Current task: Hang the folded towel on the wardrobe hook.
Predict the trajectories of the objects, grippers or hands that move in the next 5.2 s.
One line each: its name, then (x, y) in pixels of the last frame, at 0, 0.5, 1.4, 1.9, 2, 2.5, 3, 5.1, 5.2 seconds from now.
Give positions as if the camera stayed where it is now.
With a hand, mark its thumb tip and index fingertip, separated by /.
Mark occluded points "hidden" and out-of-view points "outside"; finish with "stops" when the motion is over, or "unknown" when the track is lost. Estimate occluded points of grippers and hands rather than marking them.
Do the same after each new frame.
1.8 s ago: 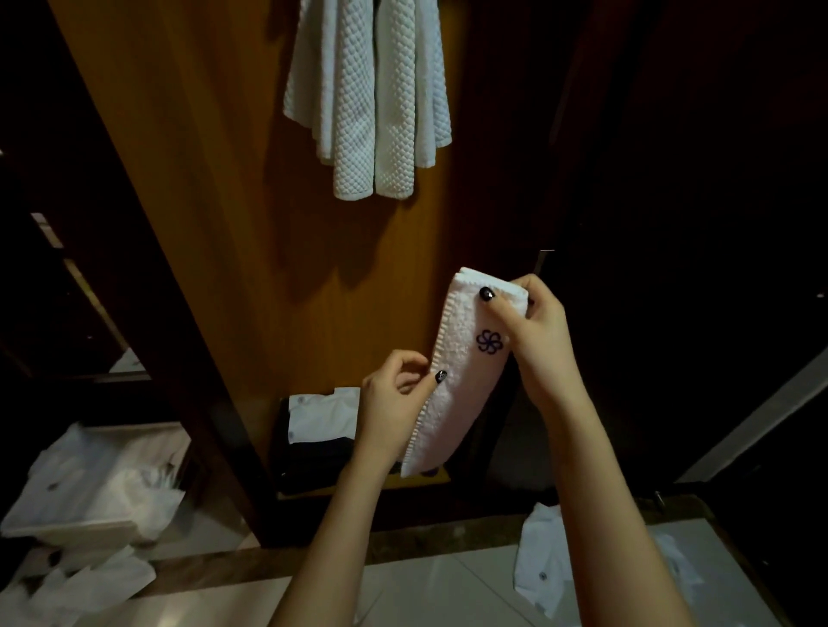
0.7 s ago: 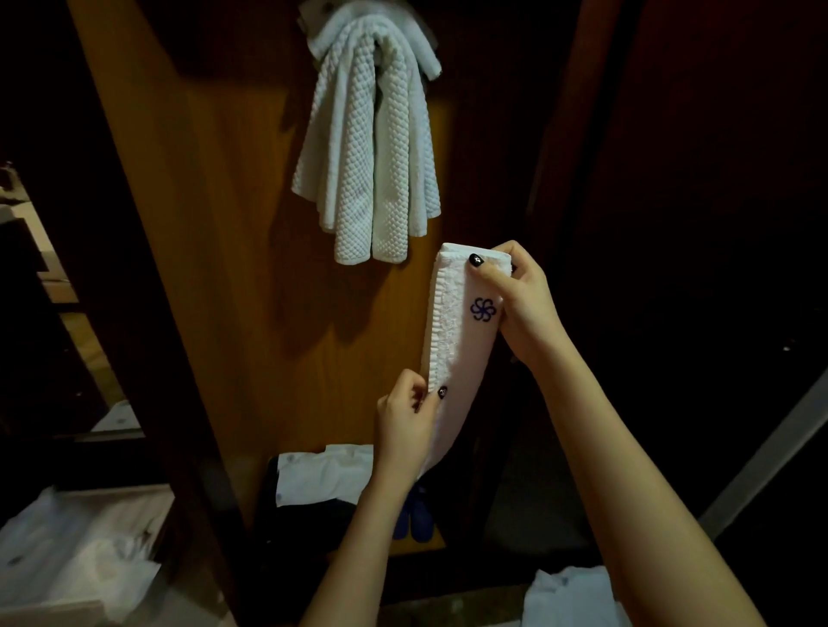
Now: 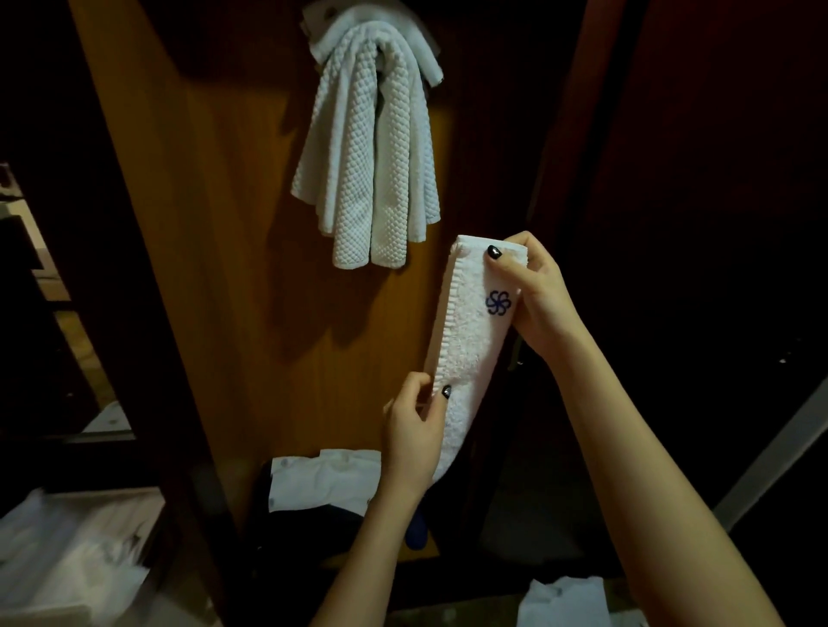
white towel with blue flower: (470, 352) (457, 347) (468, 373) (487, 350) (487, 347) (468, 333) (409, 230) outside outside
left hand: (441, 387)/(443, 396) (420, 376)/(419, 378) (451, 382)/(436, 397) (448, 436)/(441, 413) (438, 435)/(436, 419) (382, 389)/(390, 379) (310, 246)/(312, 245) unknown
right hand: (483, 256)/(497, 262) (494, 256)/(505, 265) (507, 260)/(519, 267) (546, 255)/(554, 263) (548, 254)/(558, 261) (555, 258)/(562, 269) (513, 201)/(507, 210) (444, 55)/(437, 55) (442, 55)/(435, 58)

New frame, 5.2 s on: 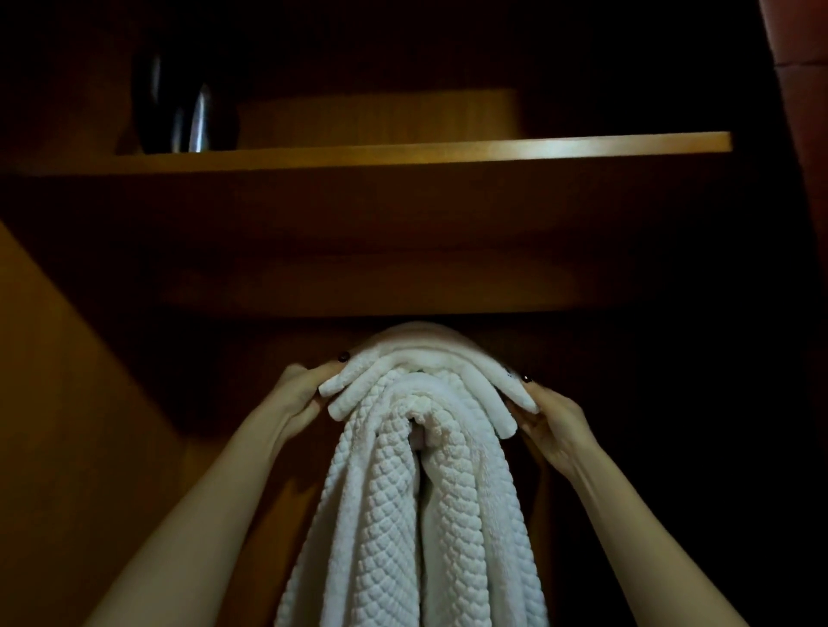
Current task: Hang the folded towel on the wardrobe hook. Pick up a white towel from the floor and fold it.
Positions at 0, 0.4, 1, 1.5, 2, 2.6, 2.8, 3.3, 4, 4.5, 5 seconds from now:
white towel with blue flower: (424, 336) (424, 334) (430, 333) (426, 340) (411, 377) hidden hidden hidden hidden hidden hidden
left hand: (348, 373)/(349, 380) (360, 332)/(348, 345) (416, 335)/(422, 330) (387, 341)/(395, 337) outside unknown
right hand: (518, 382)/(509, 385) (525, 331)/(522, 355) (455, 344)/(463, 368) (476, 358)/(478, 348) outside unknown

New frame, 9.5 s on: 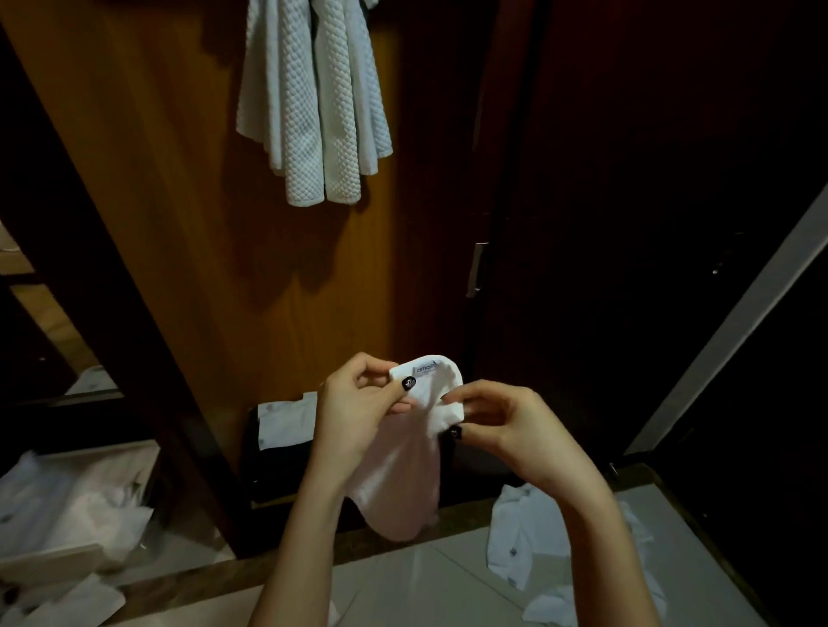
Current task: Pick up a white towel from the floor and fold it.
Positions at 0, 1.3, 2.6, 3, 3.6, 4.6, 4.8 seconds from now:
white towel with red flower: (408, 452) (442, 419) (479, 326) (474, 333) (495, 354) (501, 320) (507, 325)
left hand: (403, 380)/(400, 372) (429, 349)/(418, 324) (494, 352)/(470, 360) (467, 358)/(446, 379) (478, 388)/(462, 395) (489, 371)/(460, 328) (484, 388)/(479, 374)
right hand: (449, 430)/(437, 401) (457, 342)/(461, 329) (508, 238)/(505, 232) (506, 238)/(503, 232) (547, 253)/(536, 255) (550, 247)/(540, 249) (560, 243)/(553, 245)

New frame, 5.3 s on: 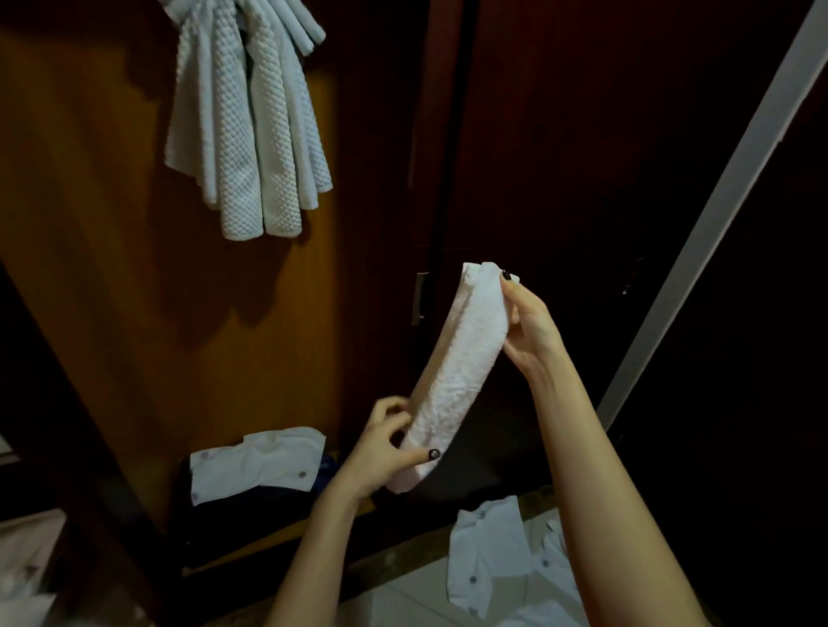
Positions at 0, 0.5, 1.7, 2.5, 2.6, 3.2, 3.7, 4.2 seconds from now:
white towel with red flower: (457, 372) (460, 396) (442, 378) (434, 373) (429, 373) (351, 271) (259, 60) outside
left hand: (437, 449)/(428, 426) (433, 402)/(435, 403) (424, 433)/(410, 420) (365, 400)/(373, 398) (356, 392)/(368, 379) (262, 278)/(282, 265) (163, 61)/(172, 28) outside
right hand: (494, 276)/(474, 279) (479, 285)/(463, 290) (486, 284)/(475, 283) (519, 303)/(520, 309) (517, 310)/(525, 309) (459, 269)/(444, 252) (373, 105)/(360, 82) outside

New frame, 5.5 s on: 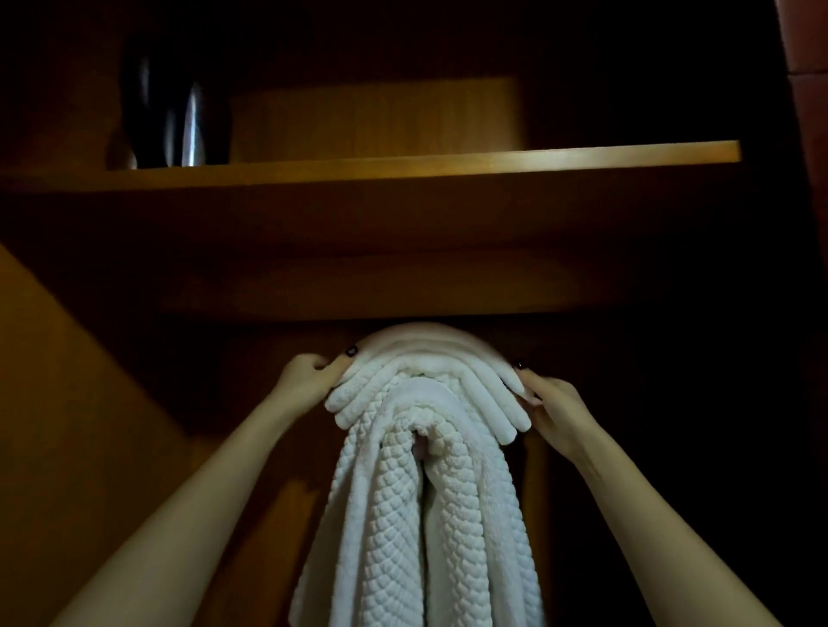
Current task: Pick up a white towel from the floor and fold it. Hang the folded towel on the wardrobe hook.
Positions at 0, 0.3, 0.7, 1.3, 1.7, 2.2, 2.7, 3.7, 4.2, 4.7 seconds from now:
white towel with red flower: (427, 332) (436, 331) (428, 335) (450, 385) hidden hidden hidden hidden hidden hidden
left hand: (352, 351)/(339, 386) (395, 335)/(398, 329) (394, 343)/(388, 346) outside/(697, 626) unknown
right hand: (514, 372)/(505, 388) (486, 335)/(477, 336) (459, 361)/(463, 328) outside unknown

